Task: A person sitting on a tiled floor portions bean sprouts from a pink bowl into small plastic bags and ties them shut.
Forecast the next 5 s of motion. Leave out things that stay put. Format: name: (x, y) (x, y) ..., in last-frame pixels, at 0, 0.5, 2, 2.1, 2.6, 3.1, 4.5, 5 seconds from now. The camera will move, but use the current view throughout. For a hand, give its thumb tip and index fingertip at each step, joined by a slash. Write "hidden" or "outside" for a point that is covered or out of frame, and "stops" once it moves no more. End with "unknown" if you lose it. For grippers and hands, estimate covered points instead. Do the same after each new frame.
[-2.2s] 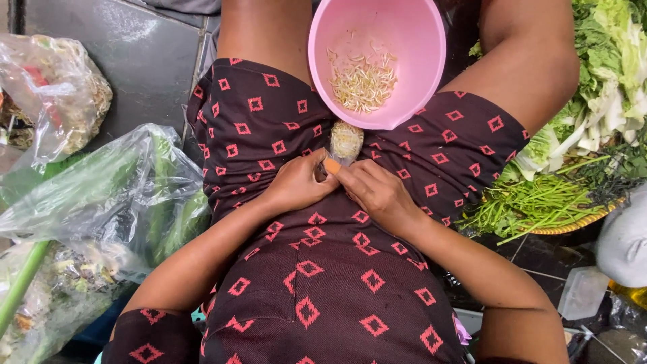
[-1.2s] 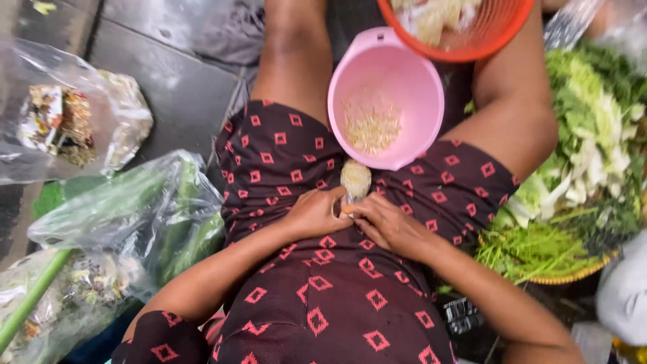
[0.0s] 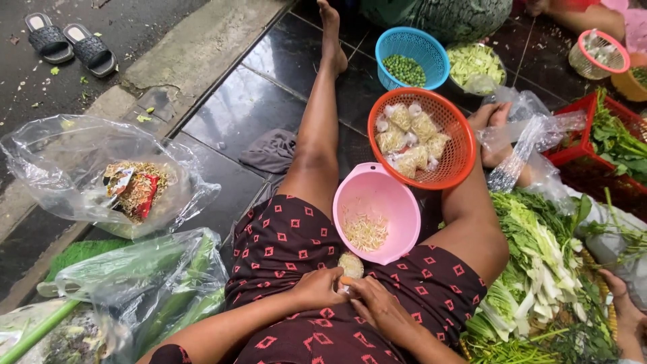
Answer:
left hand: (348, 297)/(337, 286) (350, 294)/(341, 283) (349, 293)/(338, 290) (349, 299)/(340, 295) (343, 289)/(339, 288) (350, 299)/(341, 293) (348, 291)/(352, 277) (346, 286)/(340, 297)
right hand: (354, 303)/(345, 279) (354, 296)/(346, 273) (359, 302)/(346, 286) (361, 307)/(350, 289) (354, 298)/(339, 273) (368, 300)/(375, 291) (354, 298)/(338, 280) (369, 280)/(360, 281)

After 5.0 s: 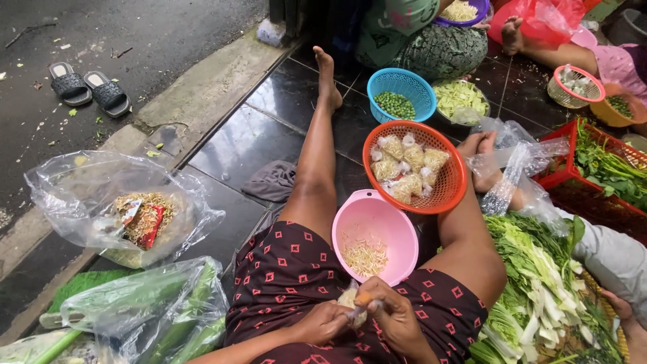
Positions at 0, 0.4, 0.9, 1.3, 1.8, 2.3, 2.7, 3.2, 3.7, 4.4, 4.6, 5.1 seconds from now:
small clear plastic bag of bean sprouts: (352, 303) (347, 302) (357, 305) (352, 296) (358, 298) (356, 304) (351, 303) (379, 307) (449, 293) (443, 257) (432, 250) (439, 244)
left hand: (345, 317)/(340, 329) (346, 316)/(351, 317) (348, 313)/(340, 328) (347, 308)/(343, 322) (352, 311)/(352, 323) (347, 313)/(350, 323) (346, 319)/(339, 334) (345, 316)/(350, 323) (338, 294)/(354, 279) (344, 324)/(352, 336) (342, 323)/(350, 335) (341, 316)/(353, 327)
right hand: (365, 305)/(356, 306) (352, 319)/(345, 298) (387, 288)/(375, 262) (350, 306)/(348, 283) (379, 299)/(386, 280) (377, 283)/(373, 258) (363, 279)/(342, 285) (400, 288)/(382, 280) (485, 287)/(477, 270) (459, 257)/(467, 250) (426, 259)/(454, 247) (437, 247)/(465, 231)

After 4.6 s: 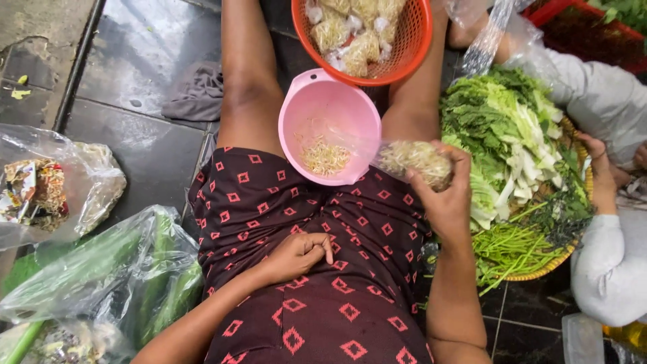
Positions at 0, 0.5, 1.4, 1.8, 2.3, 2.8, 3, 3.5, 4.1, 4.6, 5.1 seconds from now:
small clear plastic bag of bean sprouts: (409, 161) (417, 155) (398, 148) (384, 156) (376, 157) (368, 165) (358, 170) (356, 175) (371, 138) (364, 138) (357, 131)
left hand: (320, 252)/(330, 262) (317, 246)/(331, 253) (318, 244)/(333, 251) (311, 223)/(318, 205) (309, 226)/(317, 201) (311, 226)/(314, 197) (310, 225)/(312, 196) (310, 226)/(318, 202) (316, 222)/(321, 217) (321, 221)/(324, 210) (318, 220)/(326, 213)
right hand: (403, 173)/(436, 152) (415, 159)/(450, 133) (398, 154)/(420, 125) (374, 164)/(393, 137) (369, 170)/(380, 143) (363, 174)/(372, 144) (352, 178)/(357, 149) (352, 183)/(364, 156) (362, 143)/(376, 124) (360, 134)/(377, 111) (378, 125)/(375, 117)

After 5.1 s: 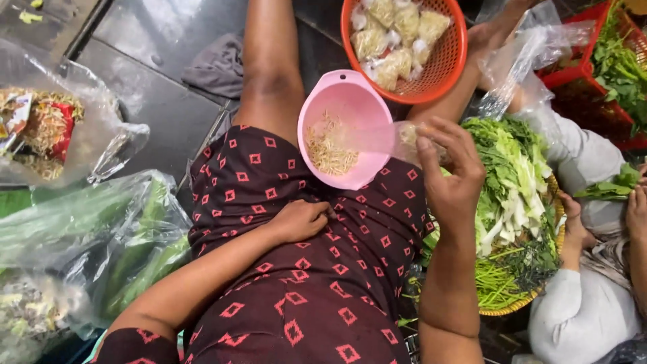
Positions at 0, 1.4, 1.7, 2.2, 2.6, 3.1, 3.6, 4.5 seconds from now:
small clear plastic bag of bean sprouts: (398, 140) (425, 134) (420, 137) (411, 143) (398, 137) (310, 98) (296, 81) (460, 160)
right hand: (421, 139)/(420, 130) (475, 123)/(481, 112) (462, 121)/(467, 107) (447, 133)/(461, 122) (450, 154)/(457, 123) (351, 143)/(384, 94) (314, 116)/(319, 86) (467, 166)/(469, 163)

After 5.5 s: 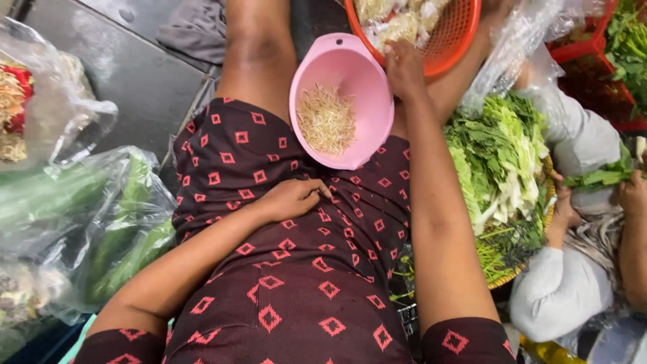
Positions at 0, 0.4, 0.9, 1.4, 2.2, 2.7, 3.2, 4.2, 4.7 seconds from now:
small clear plastic bag of bean sprouts: (396, 31) (403, 24) (417, 34) (334, 198) (327, 203) (329, 212) stops
left hand: (314, 197)/(326, 197) (316, 194)/(331, 193) (318, 196)/(335, 198) (315, 194)/(330, 180) (316, 197)/(326, 198) (319, 196)/(317, 206) (319, 194)/(314, 205) (320, 196)/(320, 204) (320, 195)/(320, 205)
right hand: (389, 52)/(388, 42) (379, 38)/(377, 45) (465, 41)/(454, 28) (362, 189)/(354, 176) (331, 195)/(336, 183) (342, 215)/(342, 190) (340, 214)/(339, 200) (332, 227)/(331, 209) (343, 219)/(341, 203)

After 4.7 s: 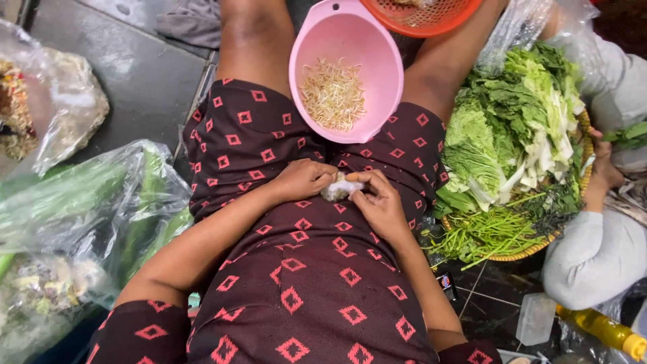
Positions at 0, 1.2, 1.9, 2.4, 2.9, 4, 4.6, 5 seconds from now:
small clear plastic bag of bean sprouts: (339, 188) (332, 190) (346, 190) (339, 178) (353, 164) (420, 100) (417, 85) (437, 76)
left hand: (329, 173)/(330, 183) (327, 178)/(335, 182) (332, 172)/(321, 186) (326, 164)/(330, 177) (329, 157)/(324, 161) (326, 168)/(346, 147) (335, 169)/(351, 149) (332, 170)/(349, 148)
right hand: (353, 195)/(350, 179) (334, 203)/(338, 172) (382, 200)/(386, 172) (338, 201)/(357, 141) (369, 174)/(370, 162) (447, 105)/(452, 103) (445, 75)/(458, 76) (476, 58)/(485, 61)

